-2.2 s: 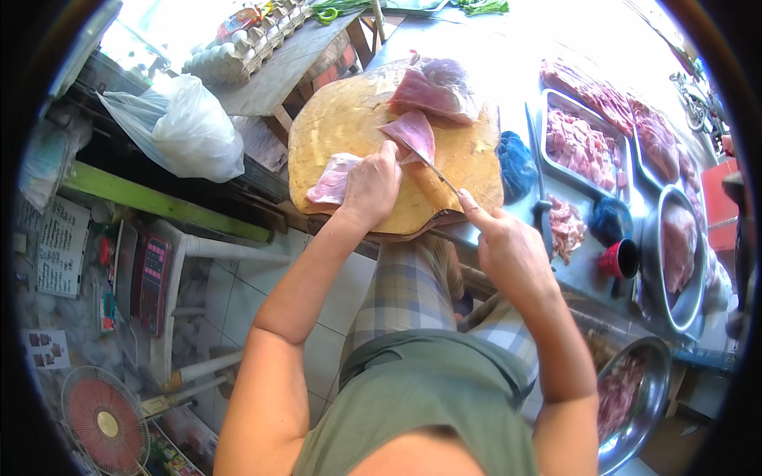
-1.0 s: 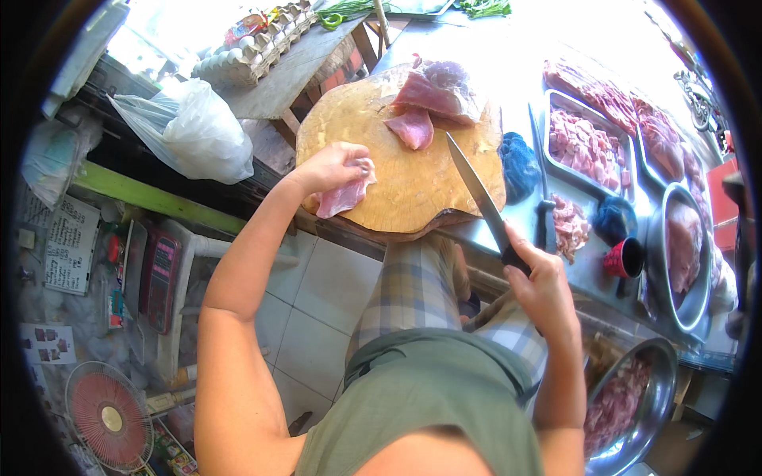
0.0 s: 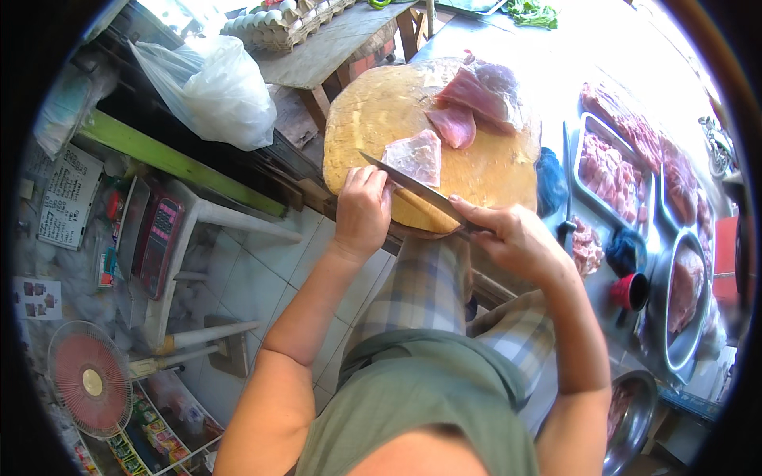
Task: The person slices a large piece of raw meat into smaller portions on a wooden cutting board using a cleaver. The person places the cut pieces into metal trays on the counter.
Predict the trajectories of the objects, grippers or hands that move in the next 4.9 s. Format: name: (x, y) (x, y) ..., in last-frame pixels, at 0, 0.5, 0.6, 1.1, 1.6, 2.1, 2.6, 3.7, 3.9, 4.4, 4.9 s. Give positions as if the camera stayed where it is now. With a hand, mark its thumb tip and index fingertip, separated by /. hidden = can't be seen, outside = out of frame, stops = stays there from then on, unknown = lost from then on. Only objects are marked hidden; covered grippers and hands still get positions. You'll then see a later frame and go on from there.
large black-handled knife: (431, 196) (372, 164) (391, 175) (487, 208) (499, 206) (515, 209) (505, 208) (477, 234) (497, 263) (563, 232) (643, 331)
pale pink fatty meat slice: (412, 159) (412, 154) (411, 157) (411, 161) (427, 157) (414, 118) (467, 181) (469, 179) (460, 179) stops
small white fat scrap: hidden hidden hidden hidden hidden hidden hidden hidden (403, 169) (445, 167) (621, 222)
left hand: (389, 185)/(387, 180) (385, 188)/(386, 184) (381, 191)/(383, 182) (374, 140)/(385, 137) (425, 161)/(422, 151) (402, 112)/(408, 114) (464, 183)/(462, 177) (445, 169)/(442, 166) (408, 162)/(409, 162) (440, 150)/(450, 142) (615, 206)/(625, 203)
right hand: (481, 236)/(456, 202) (419, 199)/(391, 167) (439, 212)/(412, 178) (527, 269)/(518, 224) (518, 257)/(522, 215) (521, 262)/(532, 215) (511, 264)/(523, 218) (492, 275)/(493, 230) (521, 309)/(518, 265) (555, 287)/(574, 243) (619, 366)/(644, 345)

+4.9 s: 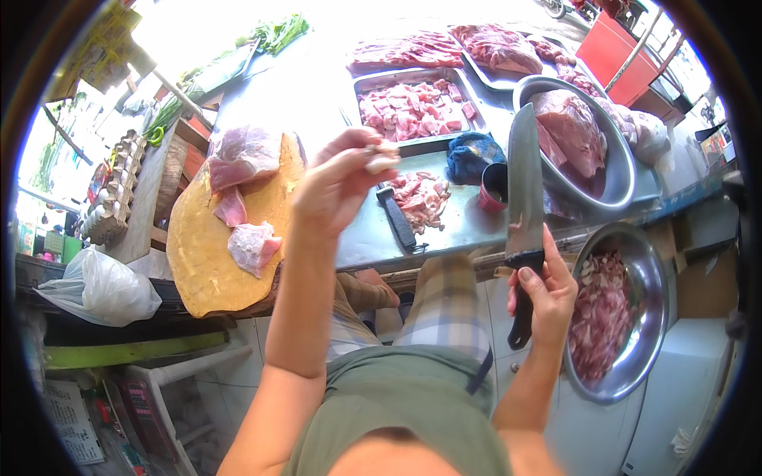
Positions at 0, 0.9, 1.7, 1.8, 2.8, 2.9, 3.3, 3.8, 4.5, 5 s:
large black-handled knife: (525, 218) (375, 219) (360, 238) (359, 238) (261, 273) (247, 283) (233, 287) (222, 279) (239, 291) (237, 294)
pale pink fatty meat slice: (254, 248) (267, 244) (215, 258) (215, 260) (217, 257) (219, 256) (216, 254) (219, 254) (218, 258) (214, 260)
small white fat scrap: hidden hidden hidden hidden hidden hidden hidden hidden (213, 290) (191, 317)
left hand: (363, 155)/(371, 142) (265, 251)/(267, 234) (203, 258)/(208, 244) (202, 262)/(206, 249) (221, 278)/(218, 279) (220, 280)/(219, 283) (214, 281)/(215, 285) (208, 285)/(210, 287) (205, 296)/(211, 299) (189, 312)/(194, 313)
right hand: (524, 271)/(542, 226) (394, 275)/(392, 233) (381, 282)/(379, 244) (380, 282)/(378, 244) (308, 309)/(285, 269) (295, 312)/(269, 275) (279, 313)/(251, 279) (247, 299)/(232, 269) (264, 311)/(254, 286) (271, 313)/(253, 285)

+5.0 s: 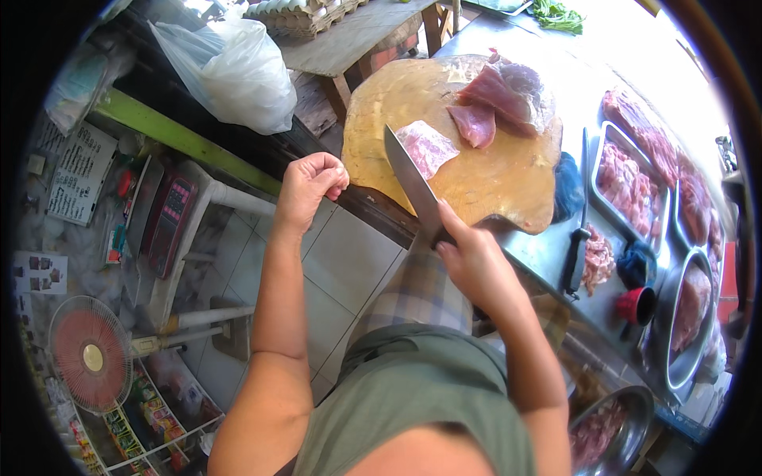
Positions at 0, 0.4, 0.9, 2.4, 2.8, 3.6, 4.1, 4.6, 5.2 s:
large black-handled knife: (423, 200) (501, 251) (620, 304) (534, 220) (445, 158) (441, 188) (429, 168) (428, 182) (423, 193)
small white fat scrap: (341, 176) (399, 168) (580, 206) hidden hidden hidden hidden hidden hidden
left hand: (344, 169)/(348, 175) (392, 171)/(400, 165) (579, 208)/(588, 198) (392, 137)/(366, 123) (431, 138)/(385, 118) (420, 147)/(387, 114) (423, 144)/(388, 113) (423, 154)/(392, 118) (404, 149)/(385, 141)
right hand: (445, 247)/(444, 206) (511, 321)/(521, 272) (595, 345)/(623, 318) (536, 265)/(551, 219) (455, 183)/(454, 146) (445, 209)/(447, 173) (432, 192)/(436, 159) (431, 205)/(433, 171) (439, 243)/(439, 197)

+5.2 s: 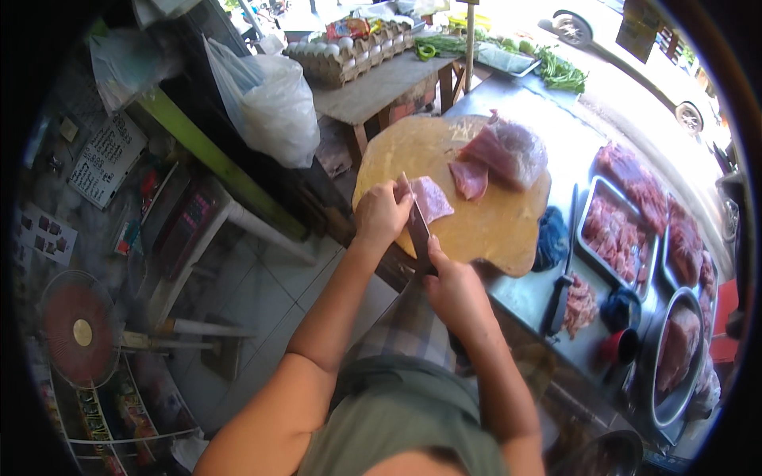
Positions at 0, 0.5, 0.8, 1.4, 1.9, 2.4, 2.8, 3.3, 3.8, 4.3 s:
large black-handled knife: (419, 236) (412, 225) (422, 234) (404, 195) (428, 216) (417, 218) (415, 228) (417, 238) (541, 299) (583, 353)
small pink meat strip: hidden hidden hidden hidden hidden hidden (399, 212) (397, 213) (402, 194) (617, 205)
left hand: (408, 197)/(393, 188) (381, 185)/(379, 184) (399, 184)/(392, 185) (391, 188)/(388, 184) (387, 183)/(391, 176) (388, 208)/(388, 200) (397, 206)/(395, 201) (389, 210)/(386, 202) (413, 200)/(417, 193) (622, 209)/(618, 193)
right hand: (429, 280)/(433, 240) (429, 292)/(429, 244) (426, 267)/(435, 229) (412, 247)/(416, 210) (447, 258)/(440, 218) (438, 266)/(435, 225) (435, 281)/(434, 241) (438, 297)/(436, 256) (531, 342)/(553, 311) (567, 379)/(593, 354)

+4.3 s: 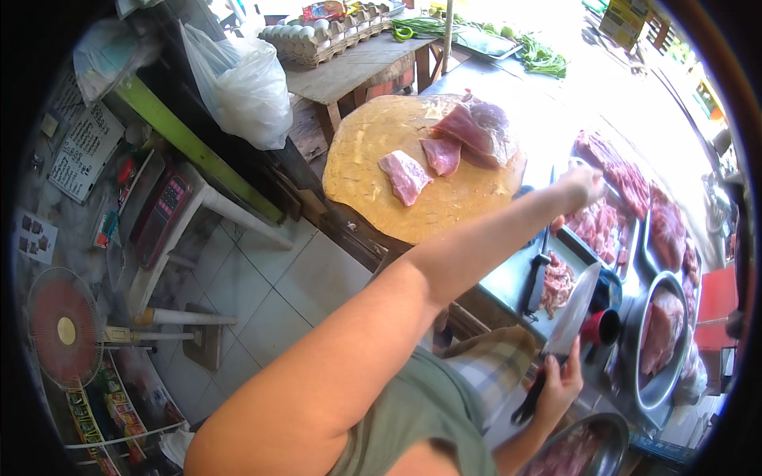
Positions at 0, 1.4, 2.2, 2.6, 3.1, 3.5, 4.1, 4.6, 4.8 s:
large black-handled knife: (563, 333) (560, 334) (512, 311) (513, 313) (503, 306) (500, 298) (489, 296) (497, 298) (511, 280)
left hand: (600, 189)/(597, 174) (609, 194)/(609, 180) (629, 426)/(655, 432) (622, 413)/(651, 420) (623, 401)/(658, 406) (615, 392)/(654, 395) (614, 374)/(659, 377) (590, 364)/(662, 353) (486, 219)/(548, 164)
right hand: (547, 359)/(573, 334) (534, 365)/(563, 348) (492, 352)/(525, 320) (488, 354)/(526, 326) (478, 350)/(512, 318) (479, 342)/(510, 310) (471, 338)/(502, 306) (484, 338)/(509, 304) (497, 326)/(526, 287)

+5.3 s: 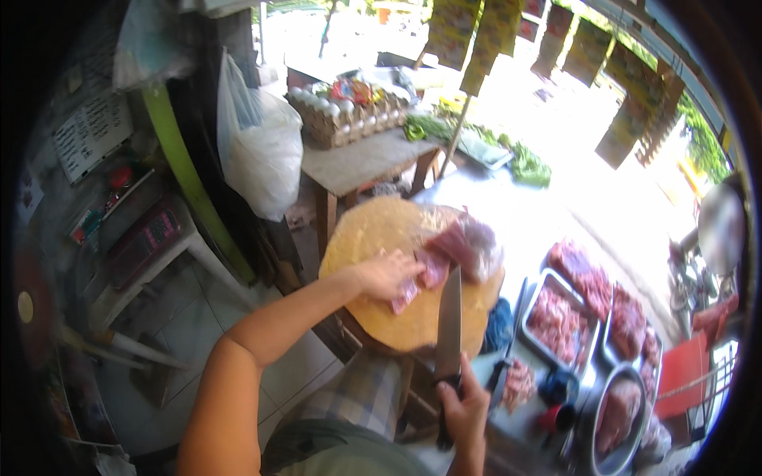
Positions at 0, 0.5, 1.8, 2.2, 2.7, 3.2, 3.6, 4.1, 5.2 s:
large black-handled knife: (449, 351) (449, 348) (403, 335) (397, 331) (393, 333) (388, 334) (383, 332) (377, 353) (423, 403)
pale pink fatty meat slice: (402, 293) (388, 291) (394, 285) (392, 285) (394, 287) (397, 288) (398, 288) (396, 294) (381, 297)
left hand: (401, 294)/(417, 269) (395, 285)/(398, 281) (402, 285)/(387, 251) (400, 286)/(386, 251) unknown
right hand: (444, 387)/(464, 353) (444, 381)/(461, 348) (396, 360)/(413, 331) (391, 354)/(410, 326) (385, 352)/(403, 326) (380, 351)/(401, 324) (377, 341)/(395, 318) (372, 369)/(388, 340) (425, 443)/(438, 406)

